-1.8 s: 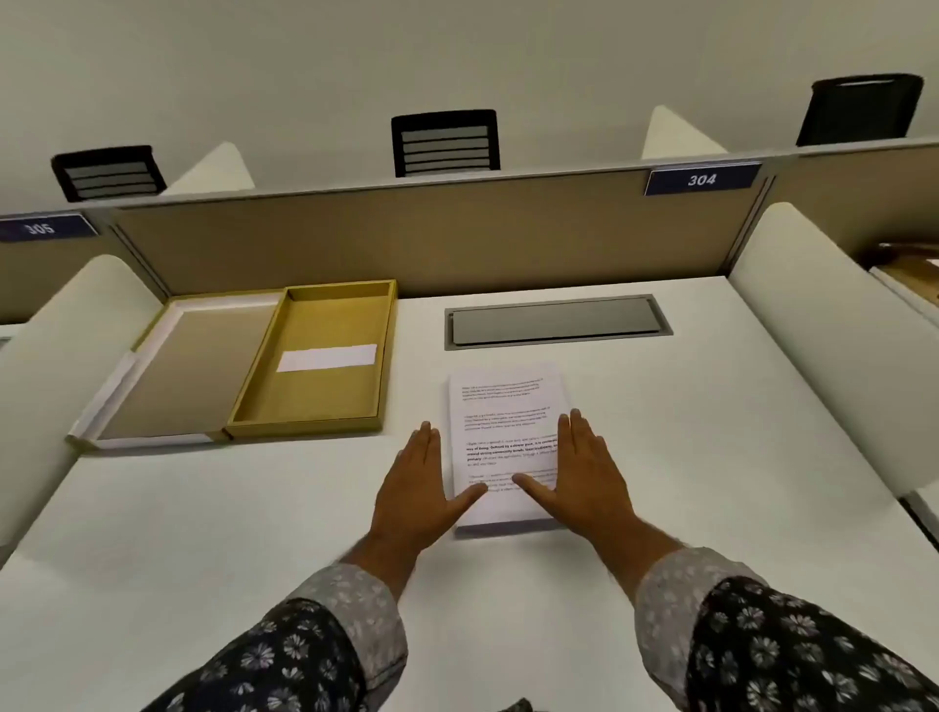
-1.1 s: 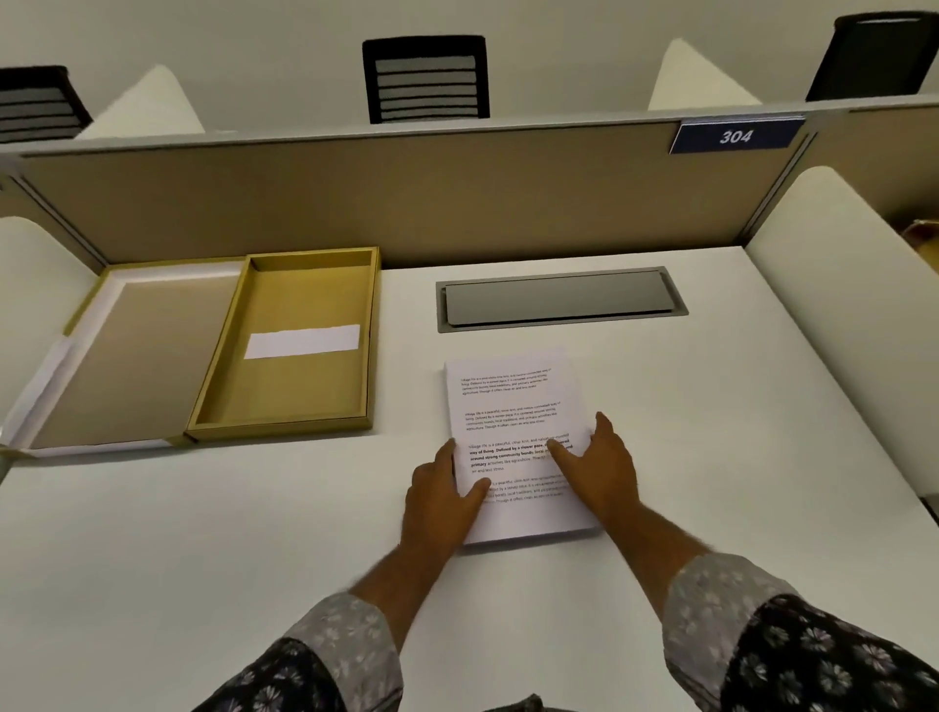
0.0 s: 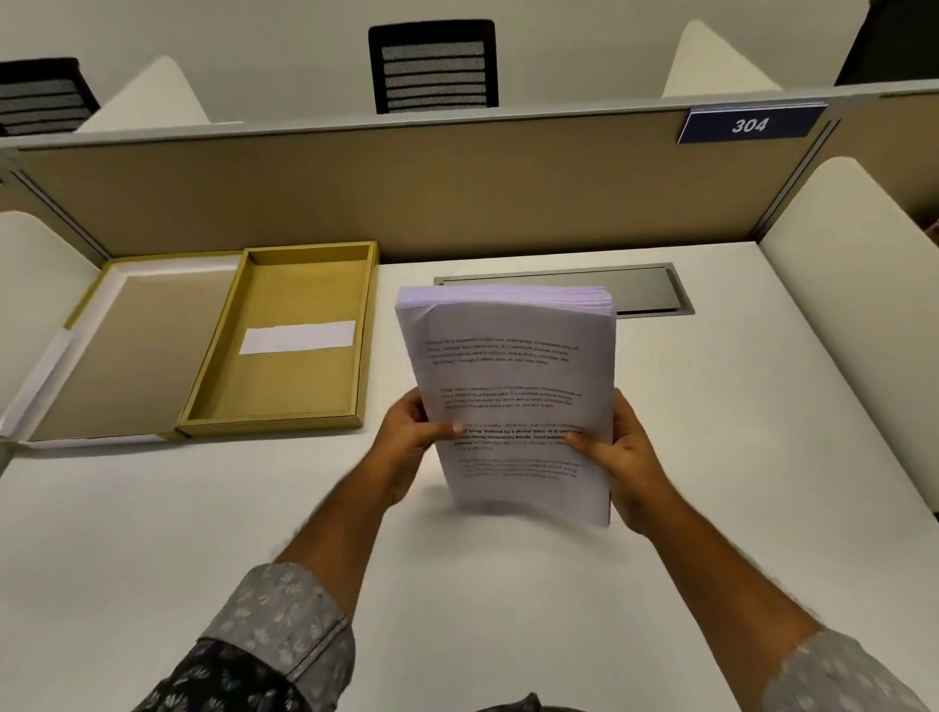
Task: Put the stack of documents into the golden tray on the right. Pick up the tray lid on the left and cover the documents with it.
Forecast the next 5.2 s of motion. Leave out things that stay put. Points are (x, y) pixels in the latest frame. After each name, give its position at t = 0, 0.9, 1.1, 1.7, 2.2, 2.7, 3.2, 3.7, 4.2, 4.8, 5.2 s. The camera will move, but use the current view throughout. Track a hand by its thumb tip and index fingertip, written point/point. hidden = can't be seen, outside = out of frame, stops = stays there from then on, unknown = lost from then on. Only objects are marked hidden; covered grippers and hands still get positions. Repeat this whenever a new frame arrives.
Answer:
stack of printed documents: (516, 404) (509, 420) (510, 415) (384, 381) (299, 326) (307, 337) (309, 336) (292, 336) stops
left hand: (464, 435)/(454, 395) (478, 493)/(472, 470) (485, 504)/(476, 479) (349, 463)/(345, 438) (246, 388)/(251, 366) (258, 379)/(244, 359) (252, 378)/(241, 351) (237, 397)/(219, 368) (182, 478)/(158, 454) (76, 474)/(67, 474) (27, 430)/(31, 445)
right hand: (563, 435)/(572, 396) (572, 479)/(560, 455) (580, 490)/(566, 449) (445, 462)/(432, 420) (332, 389)/(329, 362) (330, 382)/(341, 363) (315, 386)/(340, 367) (312, 385)/(327, 390) (286, 461)/(307, 448) (202, 478)/(231, 457) (150, 446)/(155, 408)

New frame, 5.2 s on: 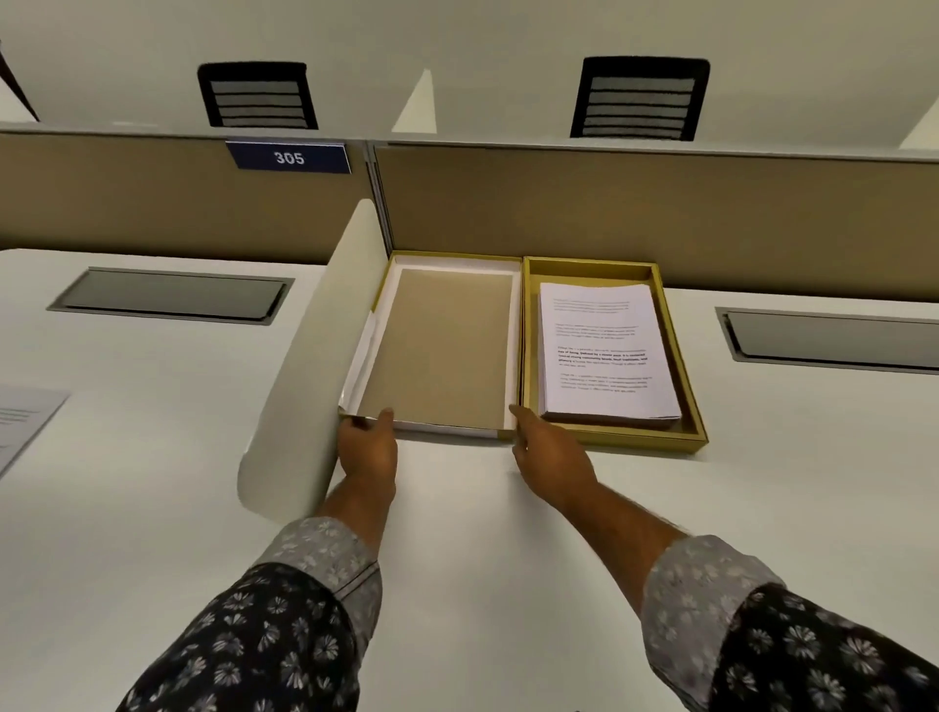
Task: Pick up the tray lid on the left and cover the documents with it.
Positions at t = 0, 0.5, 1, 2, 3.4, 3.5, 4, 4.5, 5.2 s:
golden tray lid: (440, 345) (436, 343) (453, 311) (640, 343) (613, 342) (612, 341) (610, 342) (602, 349) (612, 346)
left hand: (390, 410)/(376, 424) (379, 415)/(352, 409) (447, 372)/(389, 352) (580, 417)/(565, 396) (534, 410)/(531, 391) (535, 407)/(531, 390) (531, 403)/(524, 388) (577, 319)/(542, 287) (582, 349)/(542, 318)
right hand: (520, 444)/(514, 406) (505, 444)/(503, 444) (523, 394)/(520, 400) (743, 403)/(723, 417) (688, 413)/(691, 425) (689, 413)/(690, 423) (684, 417)/(685, 422) (643, 313)/(660, 293) (638, 336)/(666, 313)

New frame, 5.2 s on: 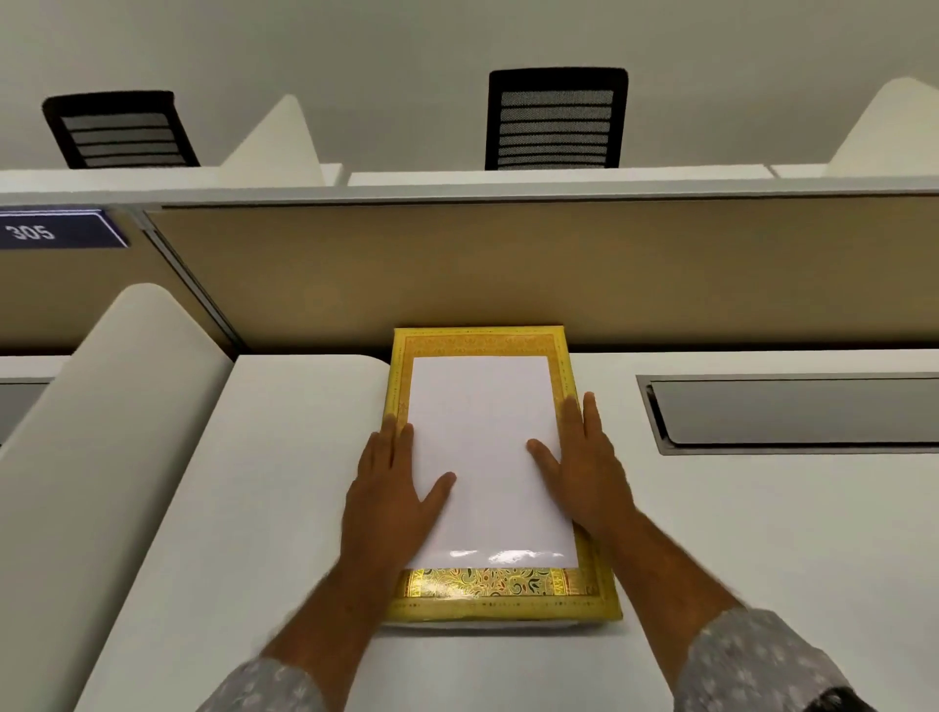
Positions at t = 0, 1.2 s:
golden tray lid: (490, 464) (500, 517)
left hand: (450, 471)/(404, 423) outside/(459, 668)
right hand: (530, 441)/(569, 399) outside/(649, 637)

